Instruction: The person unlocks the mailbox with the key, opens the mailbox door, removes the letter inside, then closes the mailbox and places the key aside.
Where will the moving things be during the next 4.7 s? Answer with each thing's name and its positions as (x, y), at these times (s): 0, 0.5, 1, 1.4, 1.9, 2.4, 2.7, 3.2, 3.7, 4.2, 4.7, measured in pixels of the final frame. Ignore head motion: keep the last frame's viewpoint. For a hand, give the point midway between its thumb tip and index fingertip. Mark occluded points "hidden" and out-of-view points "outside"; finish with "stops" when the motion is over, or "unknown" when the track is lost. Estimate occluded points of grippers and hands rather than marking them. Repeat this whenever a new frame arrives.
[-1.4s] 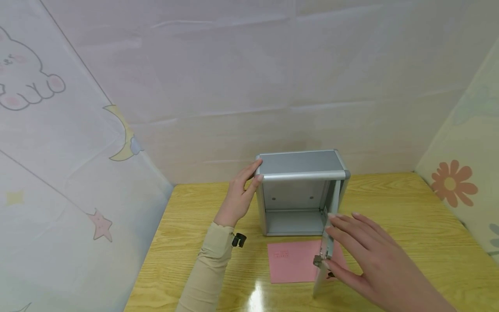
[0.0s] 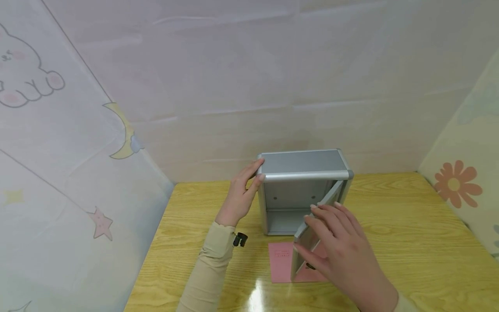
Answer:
silver mailbox door with red characters: (315, 231) (312, 227) (308, 223) (306, 220) (304, 215) (301, 212) stops
black-headed keys: (310, 266) (304, 261) (296, 253) (291, 245) (285, 235) (281, 225) (281, 223) (280, 221) stops
right hand: (308, 233) (300, 228) (291, 219) (288, 213) (285, 206) (283, 199) (283, 197) (284, 193) (285, 192) (288, 203) (286, 219)

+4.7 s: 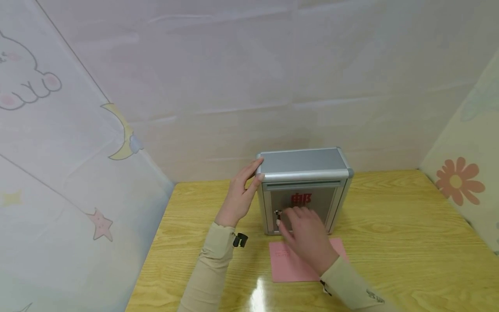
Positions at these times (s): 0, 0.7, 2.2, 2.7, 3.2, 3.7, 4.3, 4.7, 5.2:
black-headed keys: (278, 217) (279, 216) (279, 216) (279, 218) (279, 218) (279, 219) (280, 225) (296, 234) (330, 240)
right hand: (286, 219) (284, 223) (282, 224) (282, 224) (282, 223) (283, 227) (283, 230) (300, 242) (333, 244)

